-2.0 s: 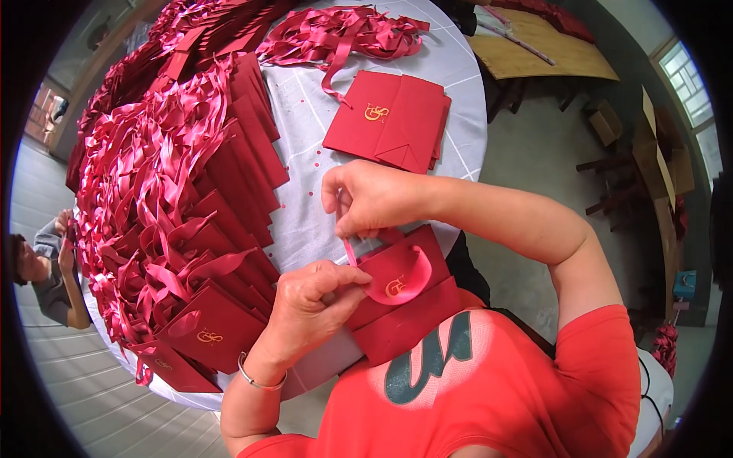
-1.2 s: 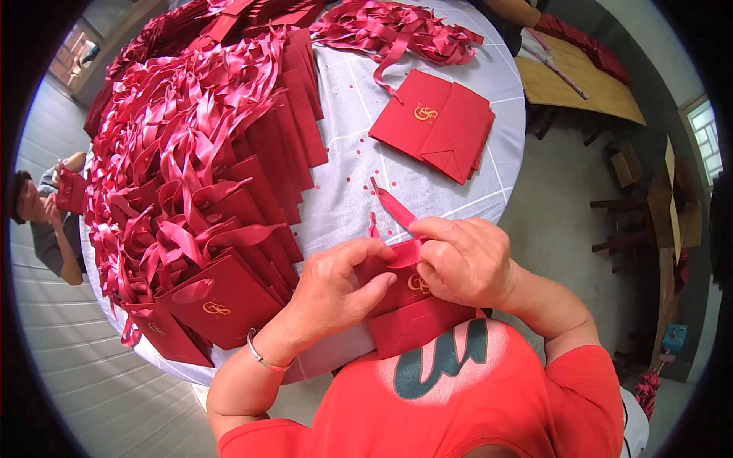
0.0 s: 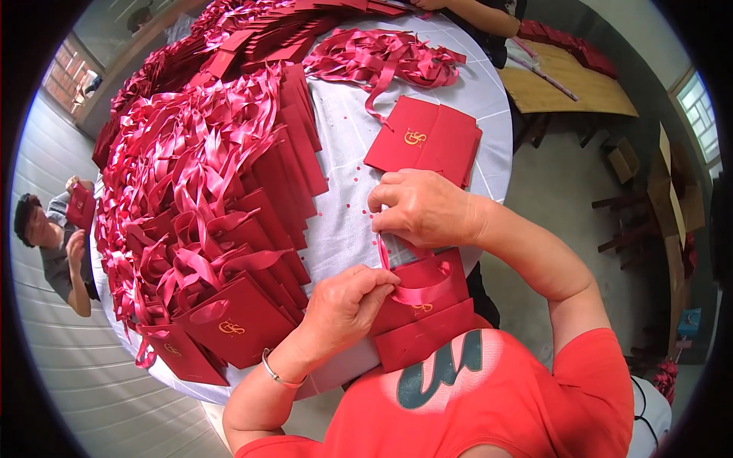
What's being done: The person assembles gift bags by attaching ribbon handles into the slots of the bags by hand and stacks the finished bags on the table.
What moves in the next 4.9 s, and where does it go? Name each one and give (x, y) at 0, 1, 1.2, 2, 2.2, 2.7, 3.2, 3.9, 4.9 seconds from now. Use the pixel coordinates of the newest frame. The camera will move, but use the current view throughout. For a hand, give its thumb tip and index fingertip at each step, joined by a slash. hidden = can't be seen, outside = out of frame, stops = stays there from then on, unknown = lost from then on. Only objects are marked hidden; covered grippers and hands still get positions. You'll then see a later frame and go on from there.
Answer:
red gift bag with gold logo: (421, 309) (421, 314) (420, 315) (416, 317) (404, 319) (368, 285) (379, 275) (371, 283) (381, 286)
pink satin ribbon handle: (415, 293) (406, 246) (407, 243) (405, 240) (409, 240) (425, 229) (423, 231) (429, 241) (433, 237)
left hand: (385, 287)/(391, 281) (384, 283)/(391, 280) (382, 284)/(389, 281) (378, 286)/(383, 281) (382, 274)/(384, 271) (369, 237)/(381, 241) (397, 295)/(398, 273) (398, 341)/(391, 310) (420, 326)/(400, 299)
right hand: (390, 231)/(384, 226) (391, 222)/(382, 219) (392, 218)/(389, 214) (382, 216)/(382, 211) (399, 217)/(396, 211) (448, 214)/(441, 208) (459, 234)/(446, 214) (468, 233)/(460, 222) (474, 215)/(466, 211)

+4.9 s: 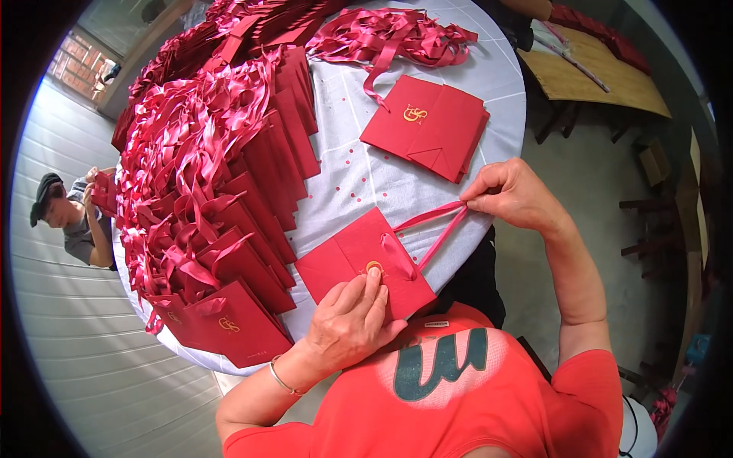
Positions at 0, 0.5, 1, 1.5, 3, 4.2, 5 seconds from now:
red gift bag with gold logo: (364, 273) (359, 272) (339, 264) (363, 259) (377, 280) (383, 287) (387, 290)
pink satin ribbon handle: (426, 226) (377, 266) (308, 146) (343, 178) (349, 192) stops
pink satin ribbon handle: (378, 69) (378, 69) (378, 69) (378, 69) (372, 160) (385, 160) (418, 221)
left hand: (402, 318)/(382, 288) (395, 321)/(378, 284) (288, 269)/(279, 236) (366, 272)/(341, 227) (389, 263)/(366, 224) (371, 244)/(364, 229) (380, 256)/(374, 242)
right hand: (472, 205)/(464, 200) (470, 271)/(459, 267) (265, 69)/(272, 46) (411, 163)/(410, 156) (407, 242)/(397, 219) (389, 242)/(392, 237) (377, 242)/(408, 228)

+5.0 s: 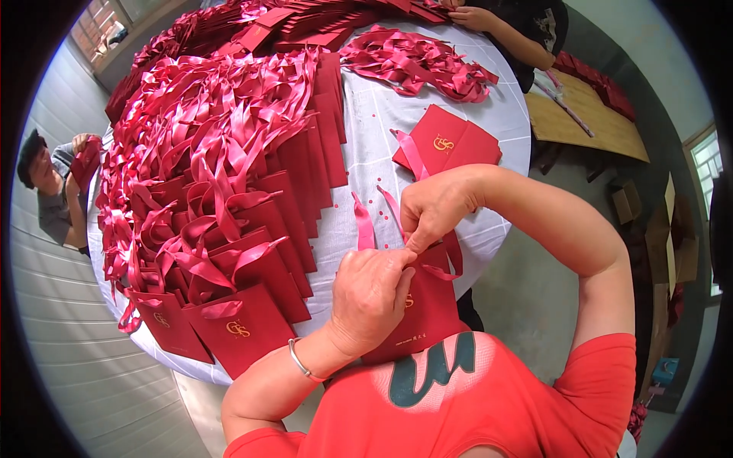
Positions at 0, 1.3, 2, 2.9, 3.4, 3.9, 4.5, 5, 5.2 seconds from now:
pink satin ribbon handle: (389, 208) (392, 214) (392, 218) (386, 212) (390, 217) (388, 217) (407, 214) (412, 211) (414, 208)
pink satin ribbon handle: (449, 243) (424, 241) (435, 213) (379, 260) (435, 217) (428, 258) (419, 251) (419, 248) (419, 243)
left hand: (409, 271)/(412, 258) (405, 268)/(395, 251) (405, 267)/(403, 251) (399, 268)/(398, 252) (406, 263)/(403, 256) (383, 261)/(395, 237) (360, 252)/(371, 247) (374, 265)/(389, 256) (375, 260)/(391, 250)
right hand: (404, 258)/(432, 248) (384, 177)/(390, 174) (436, 202)/(437, 201) (384, 296)/(371, 283) (450, 152)/(420, 155) (429, 205)/(420, 208) (424, 252)/(421, 244) (423, 249)/(420, 241) (425, 246)/(422, 236)

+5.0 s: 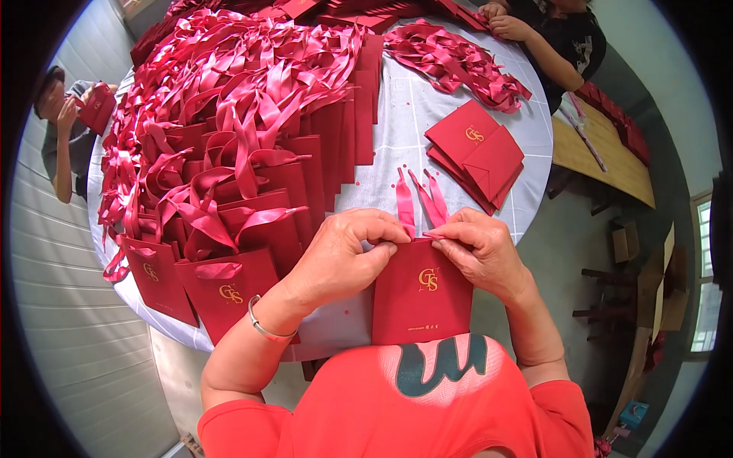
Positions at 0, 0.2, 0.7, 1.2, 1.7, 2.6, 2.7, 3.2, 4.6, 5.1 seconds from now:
pink satin ribbon handle: (433, 203) (435, 200) (431, 199) (433, 203) (430, 203) (425, 198) (425, 198) (439, 184) (447, 229) (443, 213)
pink satin ribbon handle: (439, 238) (438, 234) (442, 239) (424, 248) (407, 256) (398, 251) (398, 251) (439, 280) (423, 264) (430, 254)
left hand: (387, 249)/(403, 243) (388, 245)/(407, 237) (388, 247)/(402, 241) (390, 247)/(397, 245) (389, 249)/(394, 248) (388, 253)/(395, 253) (389, 254)/(395, 254) (393, 259)/(387, 247) (392, 271)/(403, 259) (409, 264)/(415, 243)
right hand: (437, 243)/(435, 234) (439, 240)/(438, 229) (440, 246)/(437, 229) (434, 250)/(435, 237) (414, 262)/(420, 258) (405, 260)/(411, 253) (405, 259)/(412, 252) (403, 257)/(390, 247) (410, 164)/(417, 152) (454, 236)/(463, 238)

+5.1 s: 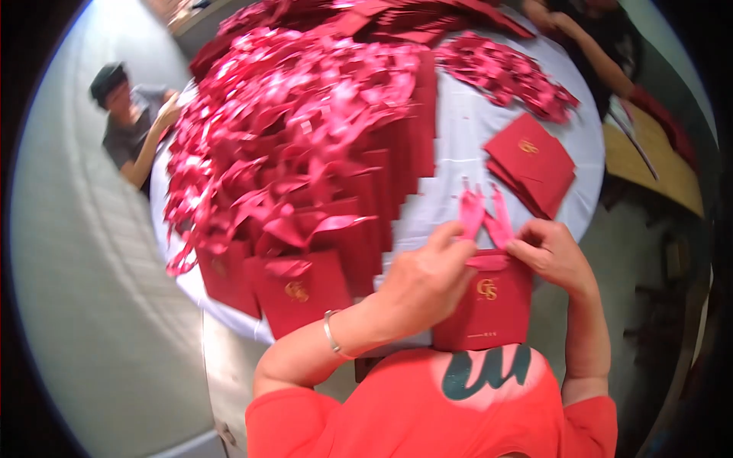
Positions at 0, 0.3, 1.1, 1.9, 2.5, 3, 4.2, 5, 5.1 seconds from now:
red gift bag with gold logo: (483, 300) (489, 277) (303, 301) (333, 243) (297, 284) (311, 289) hidden hidden hidden
pink satin ribbon handle: (486, 261) (500, 238) (316, 252) hidden hidden hidden hidden hidden hidden
left hand: (466, 270)/(472, 249) (485, 375)/(501, 352) (510, 402)/(500, 386) (492, 340)/(477, 324) (368, 311)/(329, 286) (327, 306)/(289, 288) (330, 305)/(291, 284) (312, 317)/(275, 299) (309, 318)/(272, 302)
right hand: (508, 245)/(517, 247) (525, 225)/(527, 231) (350, 271)/(348, 241) (370, 213)/(371, 174) (423, 218)/(424, 218) (552, 331)/(545, 342) (559, 315)/(537, 331) (538, 305)/(525, 326) (535, 304)/(523, 325)

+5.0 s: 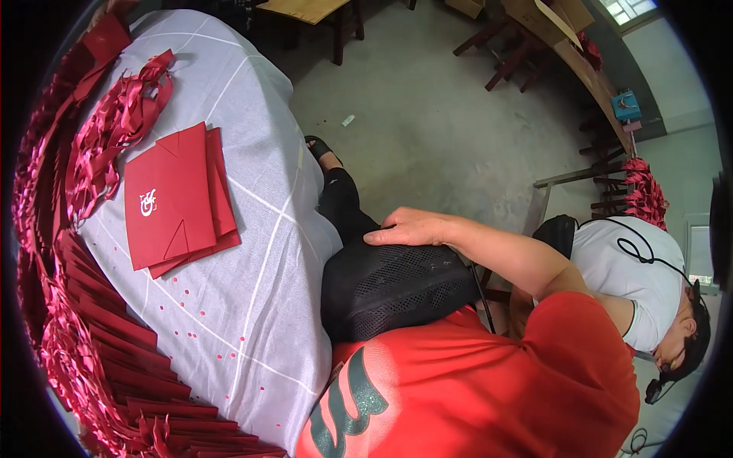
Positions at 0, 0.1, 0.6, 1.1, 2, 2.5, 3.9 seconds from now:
left hand: outside outside outside (249, 424)/(226, 432) (256, 433)/(219, 422) (385, 336)/(339, 275) (320, 311)/(280, 280)
right hand: (365, 239)/(388, 248) (363, 240)/(385, 250) (361, 239)/(382, 250) (359, 248)/(364, 264) (393, 239)/(392, 251) (429, 244)/(428, 242) (384, 213)/(389, 225)

